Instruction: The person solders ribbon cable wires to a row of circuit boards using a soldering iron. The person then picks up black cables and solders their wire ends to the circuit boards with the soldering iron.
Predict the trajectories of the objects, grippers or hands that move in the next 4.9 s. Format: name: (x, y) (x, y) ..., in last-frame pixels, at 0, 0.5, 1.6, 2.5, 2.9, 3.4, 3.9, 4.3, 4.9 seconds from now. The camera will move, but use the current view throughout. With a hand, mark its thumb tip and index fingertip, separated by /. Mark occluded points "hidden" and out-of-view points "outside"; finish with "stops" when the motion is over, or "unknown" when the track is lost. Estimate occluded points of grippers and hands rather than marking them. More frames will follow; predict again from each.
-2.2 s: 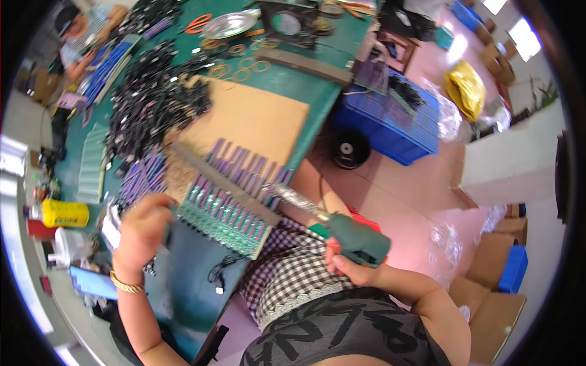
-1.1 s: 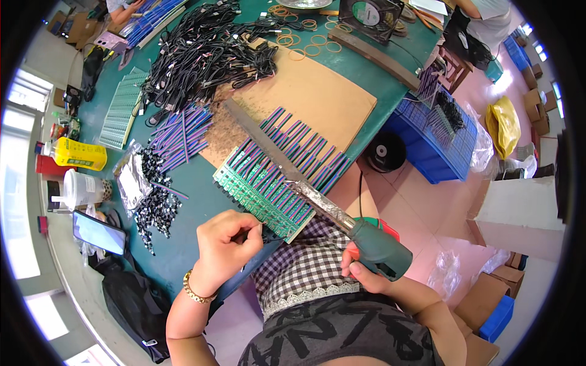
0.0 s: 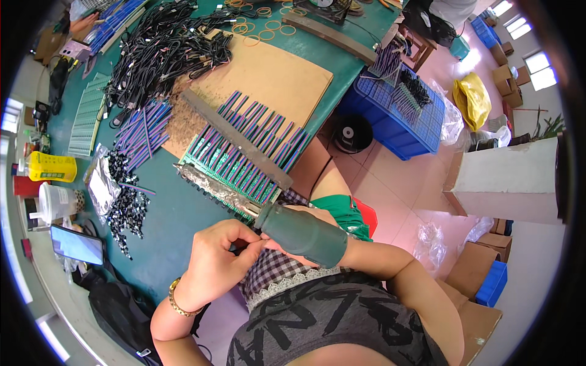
green soldering gun: (277, 221) (291, 188) (348, 254) (351, 247) (342, 251) (348, 248) (355, 228) (361, 212) (351, 199)
coiled black USB cable: (240, 247) (242, 239) (238, 231) (238, 230) (236, 225) (233, 223) (235, 225) (202, 232) (202, 232)
coiled black USB cable: hidden hidden hidden hidden hidden hidden hidden (162, 71) (170, 195)
left hand: (260, 245)/(255, 242) (260, 248)/(266, 242) (246, 221)/(243, 222) (247, 221)/(244, 220) (246, 221)/(242, 220) (241, 218)/(238, 220) (245, 219)/(242, 219) (174, 81)/(172, 69) (179, 207)/(168, 194)
right hand: (270, 245)/(270, 233) (274, 236)/(271, 217) (342, 275)/(336, 263) (340, 267)/(340, 259) (337, 278)/(329, 262) (339, 278)/(333, 257) (342, 258)/(343, 251) (348, 244)/(344, 233) (338, 232)/(333, 217)

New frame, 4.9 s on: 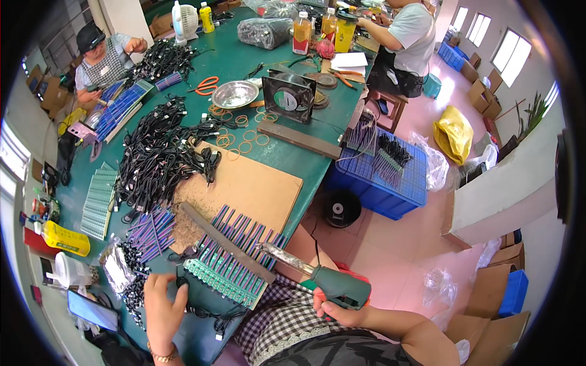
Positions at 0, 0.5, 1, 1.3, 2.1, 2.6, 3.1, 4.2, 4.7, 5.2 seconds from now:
green soldering gun: (328, 280) (329, 284) (331, 292) (332, 291) (246, 279) (259, 282) (302, 266) (333, 317) (325, 320) (323, 321)
coiled black USB cable: (179, 284) (175, 274) (186, 302) (193, 298) (219, 326) (227, 328) (220, 310) (227, 308) stops
left hand: (187, 293)/(177, 283) (181, 267)/(186, 265) (183, 280)/(190, 281) (196, 286)/(197, 286) (232, 319)/(230, 319) (242, 322)/(238, 321) (231, 303)/(230, 303) (234, 299)/(233, 300) (234, 299)/(233, 301) unknown
right hand: (320, 307)/(314, 296) (322, 313)/(313, 300) (320, 319)/(318, 312) (320, 320)/(316, 308) (244, 321)/(234, 292) (250, 320)/(244, 297) (283, 303)/(279, 279) (330, 332)/(324, 328) (329, 346)/(321, 329) (326, 340)/(317, 326)

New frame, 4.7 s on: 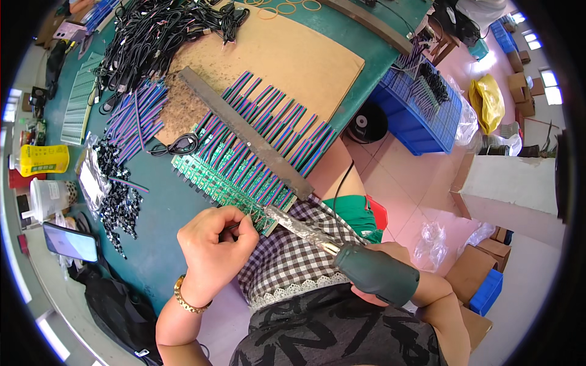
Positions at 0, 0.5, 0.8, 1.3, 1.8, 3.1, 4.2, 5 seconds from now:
green soldering gun: (353, 260) (350, 262) (360, 258) (378, 221) (381, 208) (337, 197) (354, 201) (340, 250)
coiled black USB cable: (229, 233) (230, 233) (230, 233) (205, 246) (205, 246) hidden hidden hidden
coiled black USB cable: hidden hidden hidden hidden (158, 44) (250, 257) (223, 231) (228, 228)
right hand: (351, 296)/(345, 271) (347, 286)/(343, 267) (355, 283)/(348, 270) (361, 259)/(353, 250) (368, 249)/(356, 225) (293, 242)/(295, 240) (321, 243)/(315, 218) (337, 274)/(331, 263)

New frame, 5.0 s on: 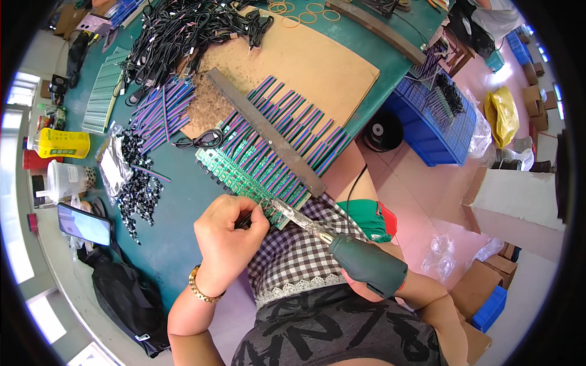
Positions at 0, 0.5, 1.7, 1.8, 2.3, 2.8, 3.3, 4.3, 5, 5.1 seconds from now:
green soldering gun: (348, 251) (366, 246) (349, 248) (354, 246) (340, 247) (363, 239) (375, 221) (333, 183) (334, 202) (326, 206)
coiled black USB cable: (204, 139) (204, 139) (204, 139) (204, 139) (204, 139) (204, 139) (204, 139) (248, 258) (272, 277) (267, 264)
coiled black USB cable: (244, 221) (243, 221) (250, 219) (249, 218) (251, 218) (252, 217) (218, 228) hidden hidden hidden
left hand: (253, 207)/(250, 209) (253, 208)/(251, 210) (254, 206)/(250, 211) (252, 206)/(248, 210) (255, 206)/(250, 211) (254, 204)/(250, 210) (204, 154)/(199, 149) (252, 234)/(249, 231) (280, 250)/(281, 241) (280, 247)/(279, 244)
right hand: (344, 274)/(339, 262) (356, 271)/(349, 262) (342, 275)/(339, 262) (344, 275)/(342, 261) (341, 276)/(336, 263) (348, 268)/(346, 257) (357, 258)/(355, 243) (301, 244)/(296, 200) (298, 242)/(294, 226) (298, 242)/(295, 228)

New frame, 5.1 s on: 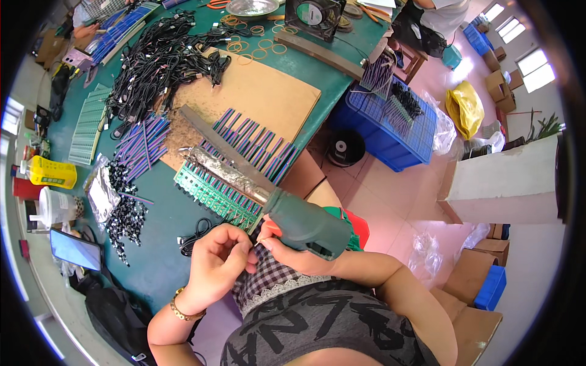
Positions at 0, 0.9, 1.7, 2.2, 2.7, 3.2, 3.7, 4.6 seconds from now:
green soldering gun: (286, 209) (283, 218) (302, 201) (323, 245) (316, 247) (327, 248) (339, 239) (310, 250)
coiled black USB cable: (240, 260) (236, 262) (204, 227) (213, 221) (214, 222) (214, 222) (213, 222) (211, 217)
left hand: (251, 248)/(250, 246) (255, 252)/(249, 251) (214, 219)/(212, 221) (220, 216)/(217, 218) (221, 217)/(218, 218) unknown
right hand: (266, 243)/(261, 230) (263, 245)/(260, 238) (280, 246)/(277, 232) (313, 273)/(308, 260) (314, 272)/(307, 261) (320, 268)/(314, 260) (322, 270)/(310, 261) (309, 274)/(299, 260)

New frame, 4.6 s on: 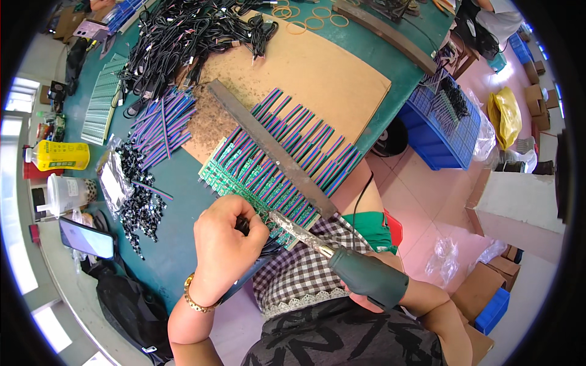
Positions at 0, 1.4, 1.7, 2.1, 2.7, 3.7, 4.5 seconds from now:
green soldering gun: (348, 264) (369, 254) (377, 249) (374, 240) (393, 219) (374, 201) (347, 215)
coiled black USB cable: (242, 225) (244, 224) (243, 222) (255, 244) (255, 244) hidden hidden
coiled black USB cable: (261, 37) (261, 37) (261, 37) (261, 37) (239, 24) (212, 242) (272, 276)
left hand: (251, 219)/(246, 220) (253, 220)/(248, 221) (254, 219)/(248, 221) (233, 214)/(230, 208) (222, 22)/(228, 14) (224, 212)/(224, 209) (292, 269)/(291, 266)
right hand: (341, 288)/(335, 274) (353, 283)/(350, 267) (362, 286)/(354, 265) (358, 272)/(354, 262) (380, 261)/(376, 233) (349, 254)/(345, 224) (307, 263)/(312, 252)

